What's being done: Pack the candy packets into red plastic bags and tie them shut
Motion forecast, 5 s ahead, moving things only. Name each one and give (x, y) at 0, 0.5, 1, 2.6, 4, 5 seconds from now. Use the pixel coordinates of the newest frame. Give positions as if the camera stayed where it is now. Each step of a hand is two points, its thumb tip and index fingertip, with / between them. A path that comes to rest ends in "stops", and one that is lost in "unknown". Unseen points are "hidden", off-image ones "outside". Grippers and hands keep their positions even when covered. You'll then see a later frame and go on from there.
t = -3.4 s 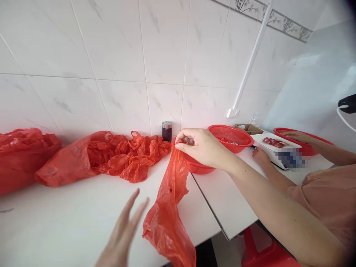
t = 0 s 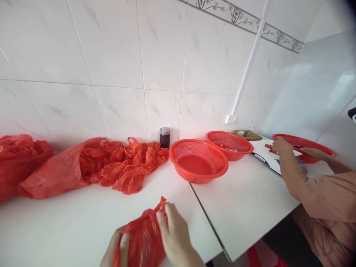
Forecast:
red plastic bag: (144, 239) (149, 236) (144, 241) outside hidden hidden
red plastic bag: hidden hidden hidden hidden (172, 188) (169, 231)
right hand: (162, 211)/(162, 216) (168, 211)/(166, 217) (181, 201)/(181, 207) (178, 207)/(179, 210) (178, 205)/(174, 206) (207, 203)/(207, 207)

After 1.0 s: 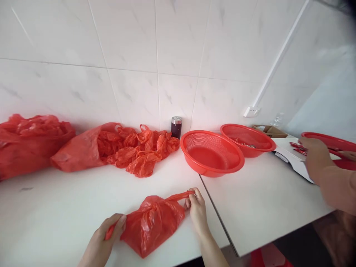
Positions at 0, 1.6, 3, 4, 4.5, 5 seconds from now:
red plastic bag: (152, 224) outside hidden hidden hidden hidden
red plastic bag: hidden hidden (181, 178) (177, 220) (168, 210) (185, 211)
left hand: (125, 219)/(122, 235) (118, 198)/(123, 185) (151, 161)/(156, 158) (146, 201)/(145, 207) unknown
right hand: (189, 192)/(189, 198) (187, 198)/(187, 200) (186, 195)/(182, 195) (218, 199)/(217, 202) (175, 247)/(180, 206) (207, 201)/(198, 203)

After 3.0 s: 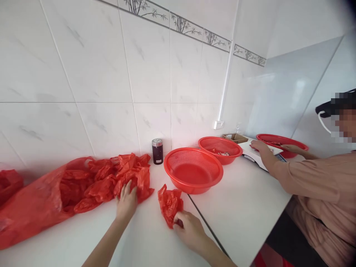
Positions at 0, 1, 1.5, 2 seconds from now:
red plastic bag: (170, 205) (173, 260) (161, 252) (180, 245)
left hand: (135, 194)/(140, 189) (134, 250)/(133, 259) unknown
right hand: (178, 224)/(175, 226) (210, 218)/(209, 222) outside/(174, 241) (200, 224)/(192, 230)

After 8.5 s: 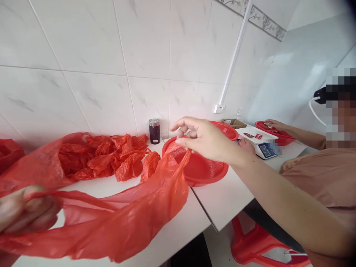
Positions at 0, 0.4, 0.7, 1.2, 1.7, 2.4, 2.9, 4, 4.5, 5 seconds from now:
red plastic bag: (131, 219) (126, 216) hidden hidden (124, 248) (129, 221) (137, 214) (53, 263) hidden hidden
red plastic bag: (150, 165) (150, 165) (150, 165) (150, 165) (150, 165) (150, 165) (150, 165) (150, 165) (150, 165) (150, 196)
right hand: (177, 141)/(171, 133) (169, 147)/(156, 139) (103, 188)/(81, 188) (132, 211)/(129, 200) (138, 192)/(132, 191) (161, 194)/(159, 198) (166, 194)/(161, 195) (164, 199)/(165, 195) (148, 194)/(145, 186) (162, 183)/(164, 182)

